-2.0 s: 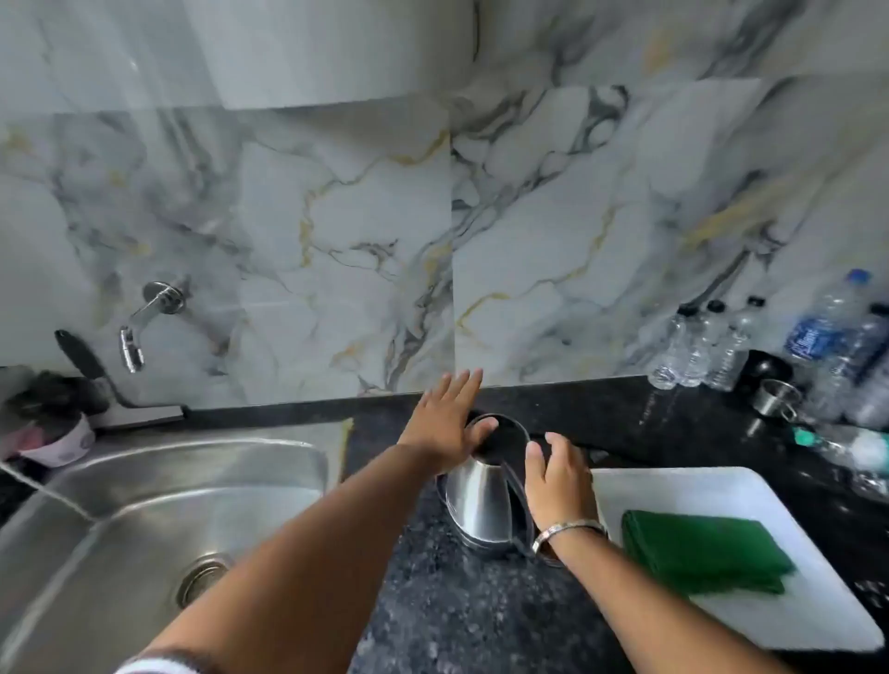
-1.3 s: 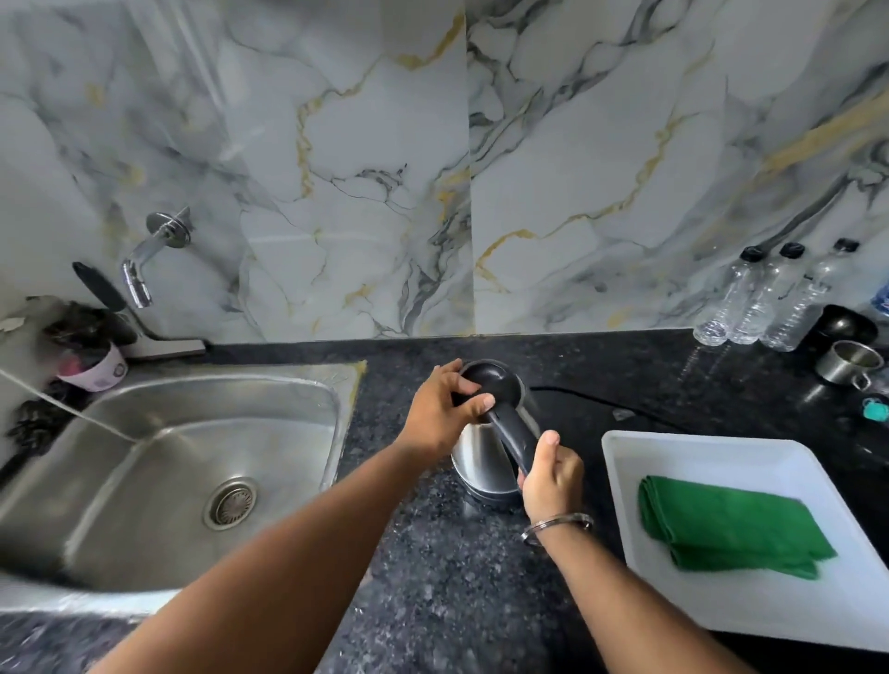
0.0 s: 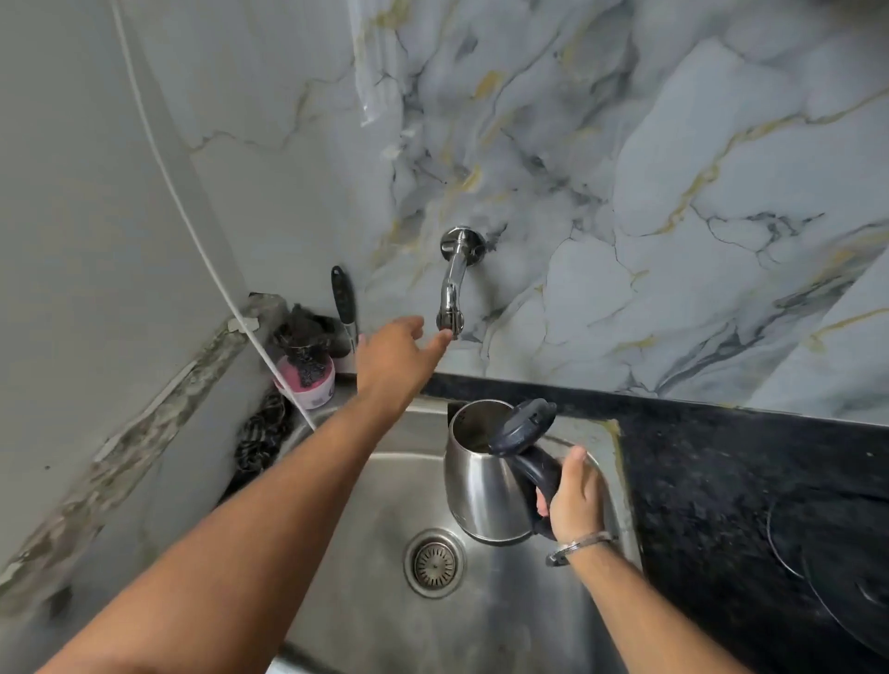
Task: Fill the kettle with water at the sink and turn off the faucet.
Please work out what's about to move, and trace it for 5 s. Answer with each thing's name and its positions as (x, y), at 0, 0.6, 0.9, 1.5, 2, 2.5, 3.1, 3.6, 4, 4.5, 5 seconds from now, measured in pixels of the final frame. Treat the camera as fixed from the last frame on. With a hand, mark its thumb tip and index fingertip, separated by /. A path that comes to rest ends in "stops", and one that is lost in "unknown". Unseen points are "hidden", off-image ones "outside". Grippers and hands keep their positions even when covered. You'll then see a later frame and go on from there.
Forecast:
stainless steel electric kettle: (492, 472) (473, 451) (463, 456) (468, 459) (471, 457) (471, 459) (470, 461) (470, 456) (471, 455) (471, 455) (462, 458)
left hand: (450, 330)/(428, 343) (460, 329)/(463, 306) (458, 328)/(462, 306) (408, 431)/(439, 440) (420, 431)/(455, 438) (419, 431)/(454, 440) (419, 431)/(454, 442) (419, 412)/(443, 417) (437, 418)/(443, 417) (434, 422)/(439, 420) (424, 424)/(432, 421)
right hand: (576, 445)/(543, 497) (548, 417)/(523, 473) (540, 414)/(511, 474) (553, 407)/(525, 470) (550, 401)/(519, 456) (551, 401)/(523, 460) (551, 401)/(522, 462) (558, 398)/(526, 458) (558, 400)/(524, 456) (552, 402)/(521, 458) (539, 404)/(514, 463)

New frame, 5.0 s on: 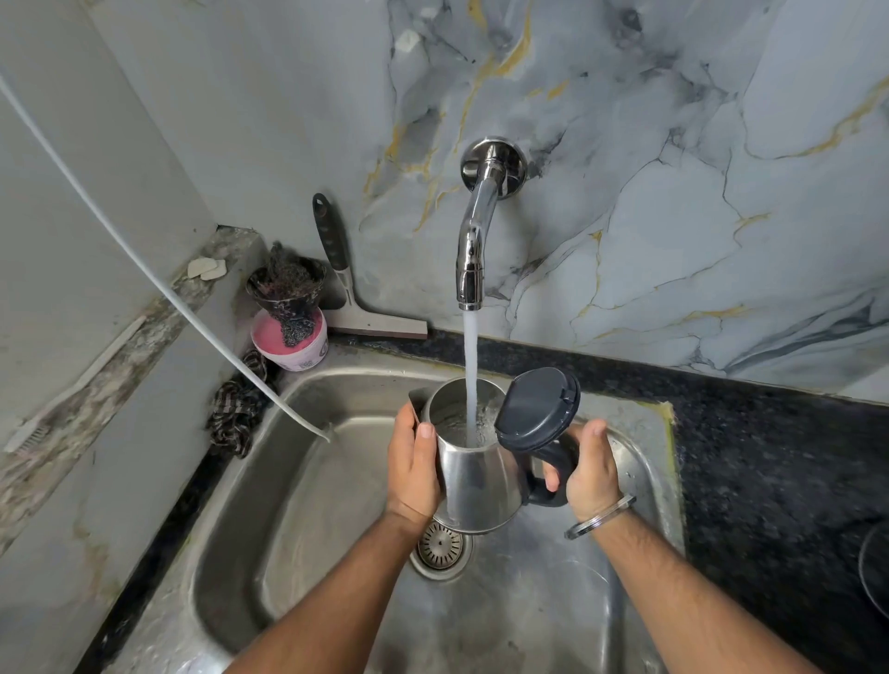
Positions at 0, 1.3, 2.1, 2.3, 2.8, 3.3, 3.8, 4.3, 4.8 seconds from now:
stainless steel electric kettle: (476, 459) (475, 461) (480, 455) (482, 451) (484, 439) (483, 436) (484, 439) (483, 439) (485, 447)
left hand: (430, 412)/(440, 403) (421, 416)/(436, 404) (426, 400)/(440, 394) (427, 396)/(441, 397) (433, 388)/(446, 377) (434, 383)/(446, 376) (434, 387)/(447, 381) (433, 384)/(451, 377) (448, 295)/(446, 273)
right hand: (590, 409)/(545, 475) (589, 419)/(538, 473) (617, 409)/(552, 463) (621, 401)/(556, 464) (613, 389)/(554, 450) (611, 387)/(554, 448) (612, 390)/(554, 452) (613, 392)/(553, 455) (614, 408)/(544, 460)

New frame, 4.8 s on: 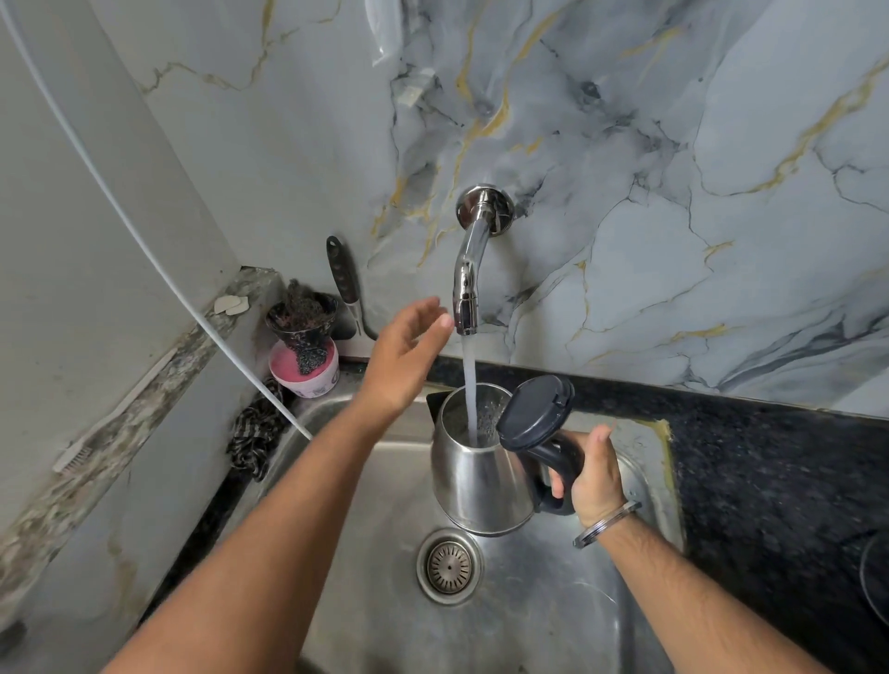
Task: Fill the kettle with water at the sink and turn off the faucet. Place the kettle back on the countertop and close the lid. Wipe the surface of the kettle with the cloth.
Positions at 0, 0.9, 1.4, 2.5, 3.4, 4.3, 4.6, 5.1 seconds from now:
stainless steel electric kettle: (485, 461) (498, 477) (617, 632) outside outside outside stops
left hand: (447, 321)/(445, 303) (504, 320)/(464, 319) (627, 510)/(613, 411) outside outside outside outside outside
right hand: (600, 420)/(542, 474) (623, 444)/(560, 489) (869, 654)/outside outside outside outside outside outside

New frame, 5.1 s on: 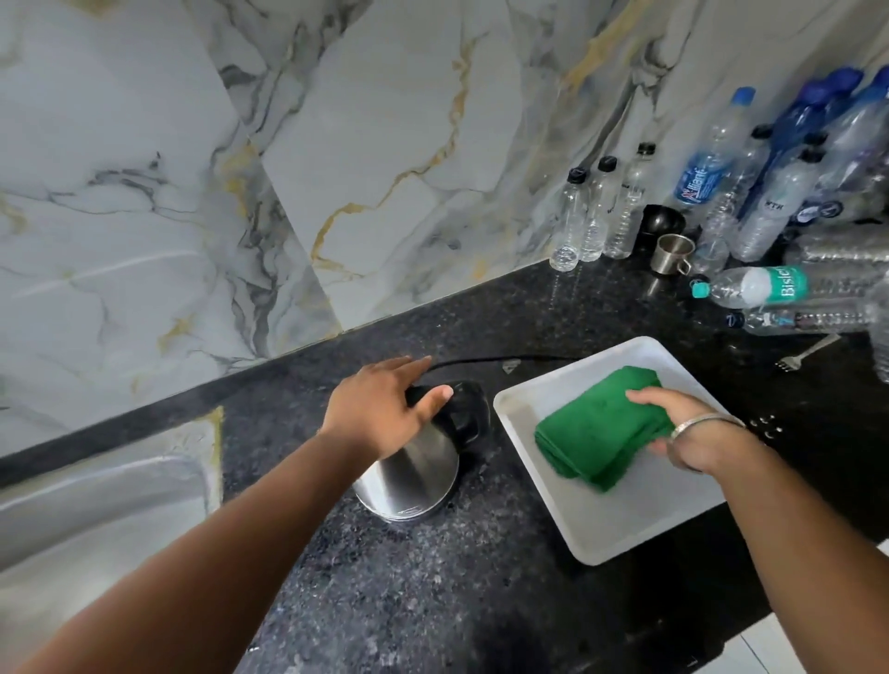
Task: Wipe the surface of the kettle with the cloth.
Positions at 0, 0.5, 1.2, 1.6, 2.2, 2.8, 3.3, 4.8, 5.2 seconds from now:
stainless steel electric kettle: (407, 461) (399, 453) (400, 453) (388, 436) (397, 446) (397, 448) (396, 447) (392, 448) (393, 424)
green cloth: (600, 425) (502, 377) (469, 426) (428, 446) (438, 377) (445, 390) (459, 468) (449, 410) (448, 388)
left hand: (448, 385)/(430, 356) (425, 356)/(379, 389) (425, 369)/(391, 325) (411, 358)/(372, 326) (406, 357)/(371, 331) (376, 356)/(334, 360) (371, 354)/(370, 319) (410, 460)/(410, 337) (416, 411)/(385, 316)
right hand: (621, 400)/(619, 401) (510, 368)/(505, 348) (462, 418)/(451, 416) (391, 476)/(442, 423) (433, 380)/(417, 370) (446, 391)/(430, 389) (418, 510)/(454, 463) (445, 408)/(435, 394) (440, 382)/(431, 390)

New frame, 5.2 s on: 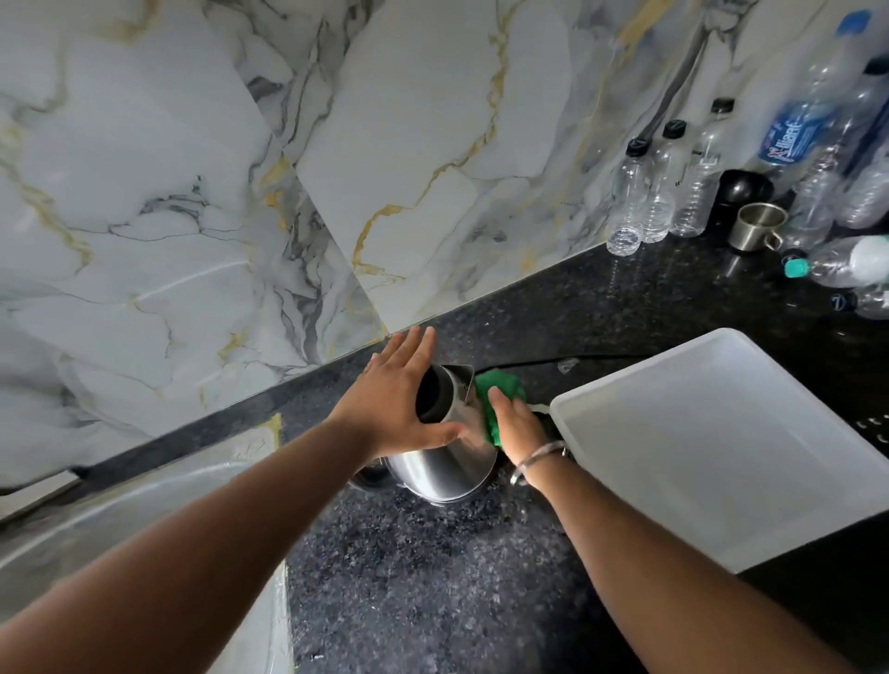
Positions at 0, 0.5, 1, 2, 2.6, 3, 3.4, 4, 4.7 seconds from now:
stainless steel electric kettle: (442, 439) (442, 423) (436, 434) (429, 413) (435, 439) (435, 443) (426, 443) (409, 469) (417, 442)
green cloth: (499, 397) (443, 345) (493, 379) (465, 430) (509, 488) (474, 378) (475, 360) (396, 399) (434, 358)
left hand: (465, 426)/(428, 324) (470, 424)/(401, 307) (442, 366)/(414, 307) (419, 347)/(400, 319) (451, 389)/(413, 327) (446, 450)/(395, 339) (401, 459)/(340, 363) (398, 449)/(299, 366) (424, 444)/(347, 333)
right hand: (490, 390)/(481, 397) (426, 331)/(424, 349) (504, 377)/(484, 380) (412, 495)/(428, 454) (505, 461)/(497, 479) (462, 359)/(462, 369) (473, 329)/(476, 333) (387, 456)/(380, 406) (425, 349)/(424, 366)

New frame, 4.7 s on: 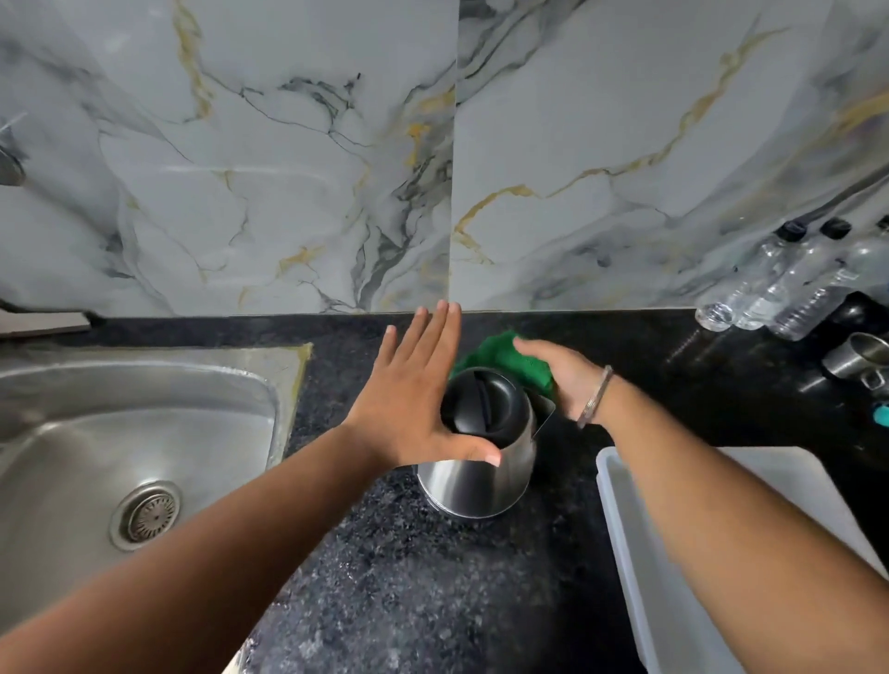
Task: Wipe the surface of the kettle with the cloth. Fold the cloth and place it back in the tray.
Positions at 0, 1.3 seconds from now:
stainless steel electric kettle: (479, 445) (486, 477)
green cloth: (508, 360) (623, 610)
left hand: (498, 455)/(451, 304) (507, 615)/(526, 584)
right hand: (505, 348)/(492, 362) (789, 563)/(727, 517)

